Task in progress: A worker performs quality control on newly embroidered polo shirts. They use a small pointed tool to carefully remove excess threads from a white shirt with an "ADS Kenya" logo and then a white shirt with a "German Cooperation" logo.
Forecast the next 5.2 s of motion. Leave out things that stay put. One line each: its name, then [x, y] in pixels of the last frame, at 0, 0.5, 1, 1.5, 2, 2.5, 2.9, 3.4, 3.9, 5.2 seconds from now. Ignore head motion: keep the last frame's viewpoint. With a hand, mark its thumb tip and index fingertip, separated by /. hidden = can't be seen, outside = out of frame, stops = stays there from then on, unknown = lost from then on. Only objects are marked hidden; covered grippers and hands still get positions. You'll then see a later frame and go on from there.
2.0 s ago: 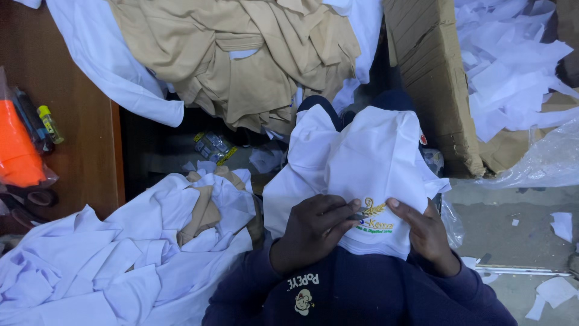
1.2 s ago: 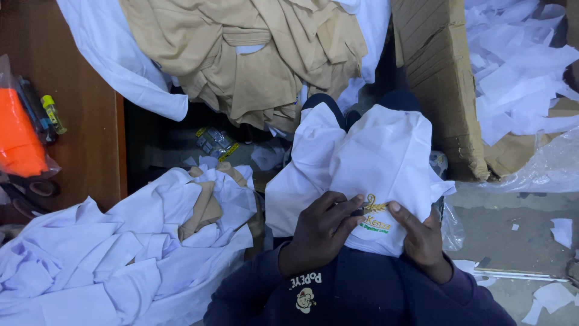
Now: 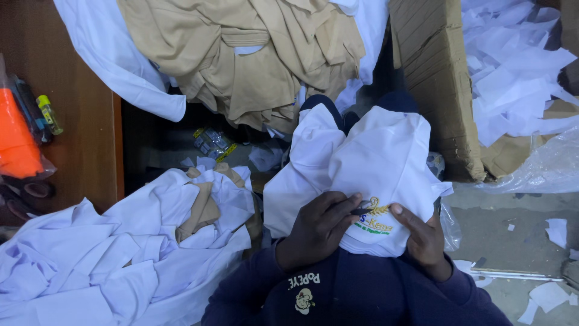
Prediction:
left hand: [355, 216]/[363, 193] [356, 219]/[364, 199] [353, 216]/[363, 201] [353, 215]/[364, 202] [351, 215]/[363, 201] [359, 219]/[366, 199] [360, 217]/[367, 199] [357, 218]/[366, 204] [355, 211]/[357, 208] [359, 208]/[367, 194]
right hand: [398, 208]/[395, 189] [402, 209]/[403, 186] [390, 213]/[384, 187] [394, 211]/[386, 189] [395, 214]/[391, 190] [390, 214]/[392, 186] [389, 214]/[391, 187] [397, 215]/[394, 187] [399, 212]/[390, 200] [391, 210]/[384, 196]

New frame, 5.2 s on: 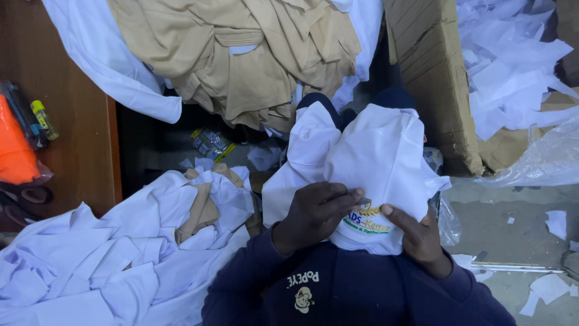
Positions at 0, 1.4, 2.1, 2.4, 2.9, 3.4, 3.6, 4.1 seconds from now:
small pointed thread snips: [362, 202] [367, 212] stops
left hand: [356, 207]/[364, 192] [360, 217]/[362, 214] [365, 220]/[365, 210] [363, 218]/[363, 209] [360, 216]/[363, 209] [363, 215]/[362, 212] [363, 217]/[362, 207] [363, 221]/[362, 212]
right hand: [388, 208]/[381, 194] [379, 189]/[377, 205] [380, 196]/[379, 209] [385, 191]/[380, 208] [383, 192]/[379, 210] stops

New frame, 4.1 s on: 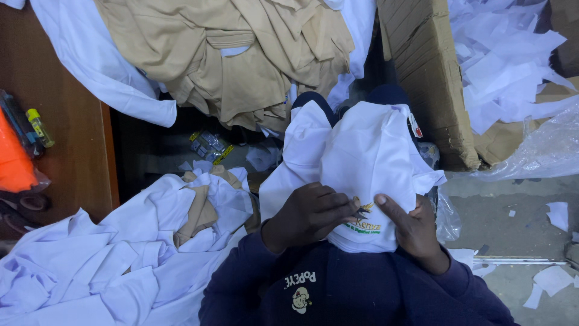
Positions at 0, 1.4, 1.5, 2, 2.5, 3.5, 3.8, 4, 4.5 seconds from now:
small pointed thread snips: [359, 211] [358, 210] [360, 207] [361, 209] [356, 212] [355, 198] [355, 197] [353, 197] [352, 192]
left hand: [356, 219]/[355, 210] [357, 218]/[355, 207] [357, 216]/[357, 203] [354, 214]/[354, 212] [358, 212]/[360, 204] [362, 205]/[354, 189] [362, 203]/[354, 189] [360, 202]/[351, 188] [355, 198]/[348, 189]
right hand: [375, 191]/[374, 211] [388, 195]/[379, 202] [382, 194]/[378, 200] [376, 190]/[370, 202] [375, 197]/[365, 209] [385, 180]/[375, 182] [383, 178]/[370, 184] [385, 181]/[373, 186] [390, 178]/[377, 181]

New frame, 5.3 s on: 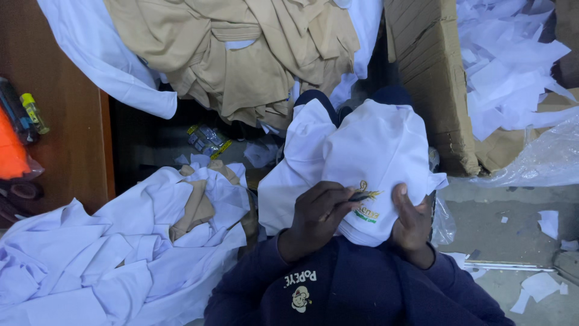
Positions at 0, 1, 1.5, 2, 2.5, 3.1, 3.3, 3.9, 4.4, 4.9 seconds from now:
small pointed thread snips: [358, 196] [348, 193] [347, 198] [345, 212] [356, 215] [355, 215] [339, 211] [360, 244] [343, 226] [357, 227]
left hand: [359, 202]/[355, 190] [352, 204]/[358, 189] [354, 211]/[361, 197] [348, 219]/[352, 201] [354, 222]/[360, 208] [354, 219]/[357, 211] [352, 238]/[352, 195] [366, 225]/[364, 218] [361, 216]/[366, 205] [370, 216]/[366, 214]
right hand: [407, 181]/[394, 176] [406, 175]/[381, 175] [407, 174]/[380, 177] [413, 174]/[382, 178] [404, 174]/[373, 176] [397, 175]/[367, 178] [398, 176]/[369, 177] [388, 176]/[368, 185] [404, 168]/[386, 176] [401, 165]/[389, 183]

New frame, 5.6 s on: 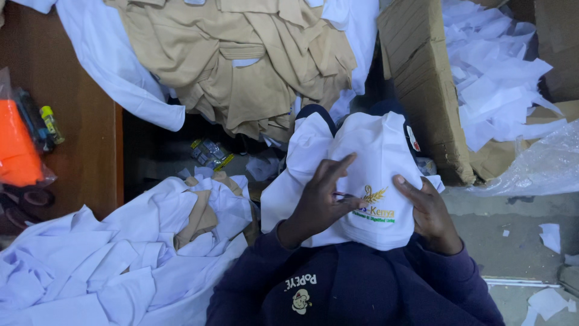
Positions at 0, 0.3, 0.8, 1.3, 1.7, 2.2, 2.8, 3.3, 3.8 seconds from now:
small pointed thread snips: [346, 197] [343, 193] [298, 155] [332, 187] [360, 213] [358, 209] [356, 215] stops
left hand: [366, 205]/[353, 157] [366, 200]/[364, 171] [329, 145]/[320, 156] [326, 189]/[318, 176] [358, 220]/[365, 190] [359, 215]/[360, 194] [354, 216]/[363, 204] [350, 218]/[364, 205] [357, 223]/[364, 203]
right hand: [395, 177]/[385, 191] [405, 175]/[389, 192] [427, 180]/[405, 181] [390, 196]/[383, 183] [385, 188]/[377, 185] [381, 191]/[368, 193] [375, 189]/[370, 209] [375, 192]/[370, 214] [378, 194]/[367, 212]

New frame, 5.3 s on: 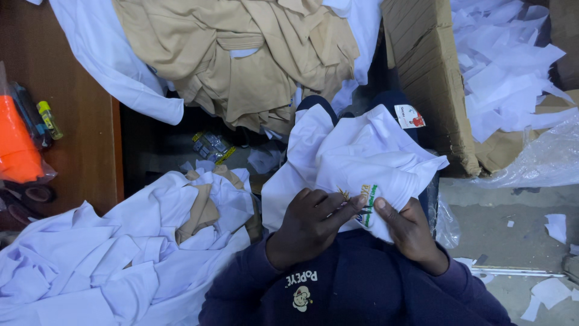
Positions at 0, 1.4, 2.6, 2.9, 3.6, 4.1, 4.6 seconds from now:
small pointed thread snips: [361, 211] [363, 210] [355, 202] [358, 184] [358, 199] [360, 204] [361, 206]
left hand: [350, 211]/[363, 200] [361, 218]/[366, 196] [352, 207]/[360, 187] [359, 189]/[363, 167] [355, 205]/[359, 184] [355, 209]/[363, 190] [352, 210]/[360, 196]
right hand: [375, 193]/[357, 200] [386, 190]/[371, 189] [375, 204]/[367, 191] [372, 188]/[370, 182] [398, 195]/[394, 176] [408, 198]/[398, 183] [399, 201]/[390, 183]

